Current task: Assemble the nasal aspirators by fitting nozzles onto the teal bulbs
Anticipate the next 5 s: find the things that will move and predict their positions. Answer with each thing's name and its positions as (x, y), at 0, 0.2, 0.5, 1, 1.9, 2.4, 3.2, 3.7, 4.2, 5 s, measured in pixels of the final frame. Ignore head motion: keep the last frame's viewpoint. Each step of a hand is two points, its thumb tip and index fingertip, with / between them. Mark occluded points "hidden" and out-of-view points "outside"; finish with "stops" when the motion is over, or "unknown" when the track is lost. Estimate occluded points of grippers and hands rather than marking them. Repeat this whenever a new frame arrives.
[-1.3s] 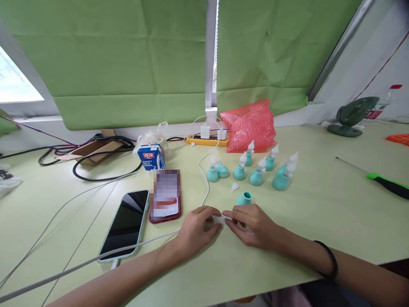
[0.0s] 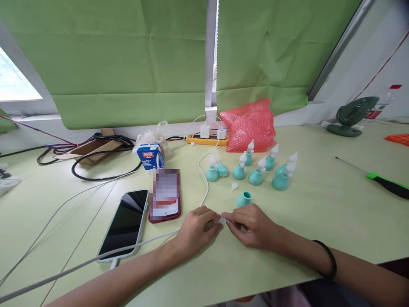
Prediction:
teal rubber bulb: (244, 200) (244, 200) (244, 200) (244, 200) (244, 200) (244, 200) (242, 208) (240, 203) (237, 210) (241, 216)
clear plastic nozzle chamber: (220, 221) (219, 220) (220, 221) (221, 220) (219, 219) (219, 219) (216, 208) (218, 210) (218, 209) (221, 215)
left hand: (220, 225)/(220, 225) (219, 224)/(220, 219) (220, 224)/(220, 221) (220, 223)/(222, 225) (217, 223)/(219, 219) (218, 222)/(222, 217) (216, 214)/(217, 204) (216, 213)/(218, 209) (221, 210)/(220, 211) (223, 221)/(227, 211)
right hand: (230, 221)/(223, 222) (229, 221)/(222, 221) (230, 222)/(225, 222) (230, 224)/(225, 223) (230, 224)/(221, 217) (231, 225)/(221, 223) (245, 216)/(238, 205) (247, 214)/(237, 202) (240, 218)/(230, 202) (235, 232)/(239, 224)

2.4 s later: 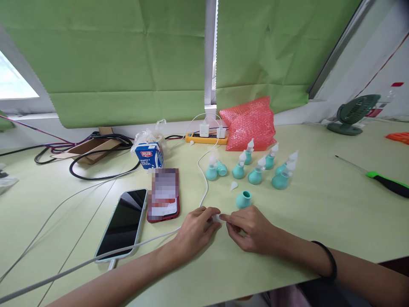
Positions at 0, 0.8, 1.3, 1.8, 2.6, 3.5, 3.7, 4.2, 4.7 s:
teal rubber bulb: (243, 200) (241, 207) (239, 203) (236, 209) (240, 215) (213, 225) (207, 218) (208, 222) (207, 225)
clear plastic nozzle chamber: (218, 218) (214, 208) (216, 210) (217, 209) (220, 215) (213, 206) (218, 214) (218, 216) (217, 218)
white silicone nozzle tip: (235, 185) (235, 185) (235, 185) (235, 185) (235, 185) (233, 188) (235, 189) (230, 203) (226, 212)
left hand: (217, 222)/(221, 217) (215, 214)/(216, 204) (215, 213)/(217, 209) (220, 210)/(219, 211) (222, 222)/(226, 211) (219, 209)/(221, 208) (224, 218)/(224, 217) (222, 221)/(221, 222) (222, 222)/(224, 223)
right hand: (231, 225)/(220, 222) (245, 216)/(237, 205) (246, 214)/(236, 201) (239, 218)/(230, 201) (234, 232)/(238, 224) (236, 190)/(229, 181) (238, 190)/(235, 188) (232, 204)/(227, 194) (232, 217)/(229, 209)

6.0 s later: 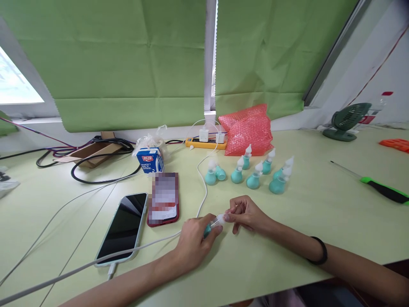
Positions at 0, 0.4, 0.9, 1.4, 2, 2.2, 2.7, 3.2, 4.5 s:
teal rubber bulb: (208, 229) (206, 231) (227, 154) (225, 162) stops
clear plastic nozzle chamber: (215, 223) (214, 223) (238, 138) (226, 154) stops
white silicone nozzle tip: (222, 218) (221, 219) (244, 130) (233, 142) (227, 149) stops
teal rubber bulb: (220, 174) (220, 174) (220, 174) (220, 174) (221, 176) (221, 178) (222, 178) (224, 184) (246, 222)
clear plastic nozzle chamber: hidden hidden hidden hidden hidden hidden (222, 166) (229, 174) (228, 215)
white silicone nozzle tip: hidden hidden hidden hidden hidden hidden (222, 159) (231, 169) (223, 212)
left hand: (220, 226)/(217, 234) (220, 227)/(219, 229) (213, 223)/(219, 214) (217, 232)/(224, 222) (217, 234)/(225, 223) (217, 234)/(224, 223) (217, 235)/(225, 228) (217, 234)/(225, 229) (220, 199)/(216, 227)
right hand: (227, 222)/(238, 218) (224, 220)/(223, 217) (244, 125)/(245, 127) (224, 145)/(225, 141) (221, 172)/(222, 172) (220, 175)/(220, 174) (225, 182)/(228, 181) (228, 185)/(235, 189) (241, 224)/(233, 218)

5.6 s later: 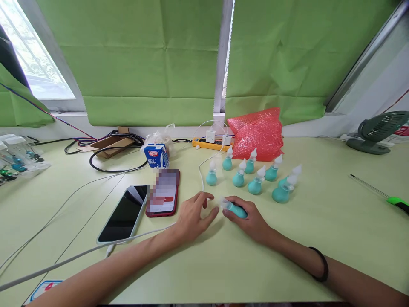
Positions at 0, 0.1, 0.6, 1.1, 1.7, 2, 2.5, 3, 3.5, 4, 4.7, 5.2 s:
teal rubber bulb: (238, 211) (238, 215) (236, 227) (235, 220) (235, 219) (234, 224) (236, 216) (233, 232) (231, 236) (232, 199) (229, 197) (229, 197)
clear plastic nozzle chamber: (224, 204) (224, 206) (224, 211) (224, 209) (224, 207) (223, 210) (224, 206) (216, 224) (217, 225) (205, 203) (208, 200) (209, 202)
left hand: (217, 208)/(215, 201) (222, 213)/(217, 215) (222, 214)/(220, 223) (223, 211)/(221, 221) (223, 211)/(222, 218) (218, 215)/(218, 219) (211, 213)/(211, 222) (228, 223)/(218, 230) (219, 207)/(211, 227) (214, 205)/(212, 202) (209, 202)/(211, 195) (210, 204)/(212, 198)
right hand: (225, 211)/(223, 206) (224, 215)/(223, 207) (227, 219)/(224, 218) (225, 220)/(224, 215) (225, 218)/(225, 209) (224, 219)/(224, 215) (225, 215)/(226, 209) (222, 233)/(225, 234) (221, 242)/(223, 238) (233, 199)/(230, 192) (236, 196)/(237, 185) (248, 182)/(254, 165)

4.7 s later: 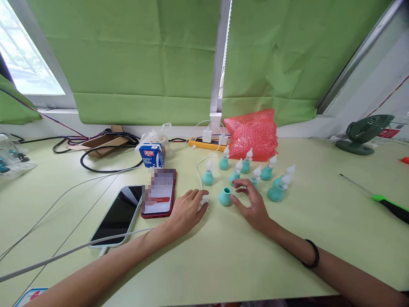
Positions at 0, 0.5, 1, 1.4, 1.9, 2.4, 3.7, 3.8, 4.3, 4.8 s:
teal rubber bulb: (252, 183) (252, 183) (249, 192) (239, 242) (229, 243) (215, 229) (211, 180) (212, 182) (211, 185) (211, 188)
clear plastic nozzle chamber: (256, 177) (256, 177) (260, 185) (253, 231) (246, 229) (232, 220) (239, 231) (239, 232) (235, 210) (237, 210)
white silicone nozzle tip: (258, 171) (258, 171) (264, 179) (257, 189) (248, 203) (238, 218) hidden hidden hidden hidden
left hand: (206, 203)/(208, 195) (207, 205)/(208, 198) (209, 213)/(214, 208) (230, 243)/(231, 223) (227, 257)/(236, 245) (230, 231)/(227, 231) (219, 182)/(217, 178) (218, 184)/(216, 180) (230, 203)/(232, 192) (213, 211)/(219, 213)
right hand: (233, 196)/(233, 185) (245, 182)/(250, 165) (257, 182)/(255, 177) (269, 201)/(265, 212) (241, 192)/(251, 209) (226, 228)/(233, 219) (227, 220)/(244, 224) (226, 221)/(243, 226) (231, 194)/(239, 218) (232, 200)/(237, 216)

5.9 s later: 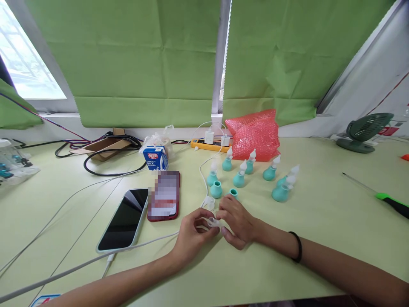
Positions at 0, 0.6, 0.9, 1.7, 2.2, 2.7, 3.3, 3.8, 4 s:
white silicone nozzle tip: hidden (238, 255) (250, 260) (257, 249) (221, 207) stops
left hand: (219, 228)/(214, 220) (220, 228)/(217, 218) (218, 226)/(214, 215) (218, 226)/(214, 216) (217, 226)/(211, 222) (218, 229)/(217, 220) (220, 232)/(222, 226) stops
right hand: (224, 229)/(218, 224) (223, 227)/(217, 224) (238, 269)/(227, 236) (258, 252)/(259, 253) (223, 212)/(220, 207) (223, 233)/(216, 224) (223, 233)/(220, 228) (222, 230)/(218, 229) (222, 228)/(219, 228)

